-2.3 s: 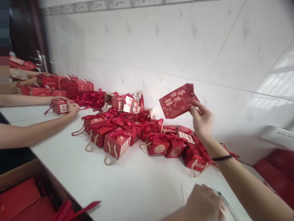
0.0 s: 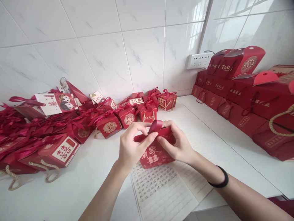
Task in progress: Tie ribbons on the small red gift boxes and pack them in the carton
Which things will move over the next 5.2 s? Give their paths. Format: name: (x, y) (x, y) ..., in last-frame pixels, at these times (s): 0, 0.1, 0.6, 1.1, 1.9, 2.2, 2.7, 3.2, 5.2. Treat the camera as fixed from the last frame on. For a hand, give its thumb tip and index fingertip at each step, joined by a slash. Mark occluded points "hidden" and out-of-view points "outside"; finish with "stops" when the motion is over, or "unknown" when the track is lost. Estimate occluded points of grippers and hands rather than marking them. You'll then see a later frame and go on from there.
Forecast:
red floral gift box with gold characters: (155, 148) (156, 150) (156, 152) (157, 152) (156, 151) (156, 151) (154, 149) (155, 138) hidden
left hand: (155, 132)/(147, 136) (153, 132)/(148, 135) (148, 136)/(154, 126) (148, 138)/(156, 127) (148, 136)/(154, 125) (149, 136)/(155, 125) (145, 139)/(142, 123) (149, 150)/(141, 133) unknown
right hand: (160, 136)/(158, 129) (157, 138)/(159, 133) (158, 138)/(161, 136) (158, 137)/(163, 137) (158, 136)/(162, 135) (158, 135)/(163, 135) (163, 138)/(160, 130) (179, 114)/(166, 119) unknown

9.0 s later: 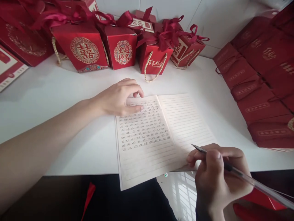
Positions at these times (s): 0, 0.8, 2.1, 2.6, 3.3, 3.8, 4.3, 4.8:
black and clear pen: (243, 176) (188, 155) (203, 156) (184, 134) (169, 116) stops
left hand: (141, 107)/(141, 100) (142, 111)/(144, 103) (142, 110)/(144, 103) (142, 106)/(140, 104) (71, 50)/(49, 14) (23, 39)/outside unknown
right hand: (206, 148)/(208, 159) (136, 144)/(145, 164) (162, 139)/(166, 160) unknown

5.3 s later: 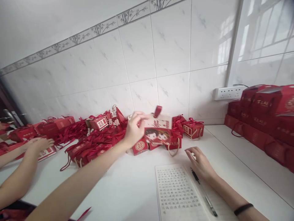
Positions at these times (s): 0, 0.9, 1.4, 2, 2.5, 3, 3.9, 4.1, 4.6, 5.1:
cartoon couple gift box with red loop: (158, 130) (180, 170) (181, 172) (182, 173) (181, 173) (181, 173) (180, 174) (180, 174) (180, 174) (187, 171)
left hand: (143, 120)/(147, 120) (177, 151)/(177, 151) (177, 155)/(183, 148) (178, 157)/(183, 146) (177, 156)/(183, 147) (177, 155)/(184, 148) (177, 155)/(182, 148) (177, 156)/(181, 147) (176, 157)/(173, 146) (181, 162)/(179, 153)
right hand: (187, 151)/(185, 154) (181, 157)/(183, 150) (183, 158)/(181, 145) (183, 157)/(183, 152) (183, 157)/(185, 154) (182, 158)/(188, 157) (182, 158)/(186, 155) (182, 158)/(185, 156) (182, 160)/(184, 152) (186, 152)/(189, 152)

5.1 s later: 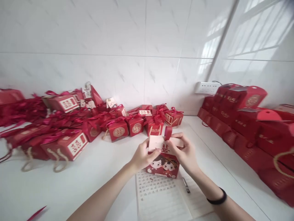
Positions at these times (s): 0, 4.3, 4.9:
cartoon couple gift box with red loop: (164, 157) hidden outside
right hand: (166, 139)/(168, 139) (16, 131)/(24, 127) (23, 152)/(15, 164)

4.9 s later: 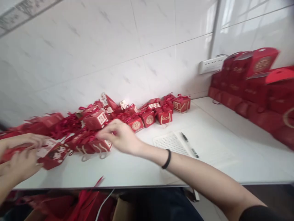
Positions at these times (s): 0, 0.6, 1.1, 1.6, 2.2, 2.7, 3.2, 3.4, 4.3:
cartoon couple gift box with gold loop: (124, 105) (124, 105) (124, 105) (124, 105) (124, 105) (124, 105) (123, 104) (124, 103) (165, 131)
right hand: (96, 134)/(96, 139) (200, 113)/(198, 115) (192, 114)/(194, 116) (187, 122)/(188, 124) (187, 122)/(188, 124) (186, 121)/(188, 125) (186, 121)/(189, 125) (186, 121)/(188, 125) (184, 114)/(184, 119)

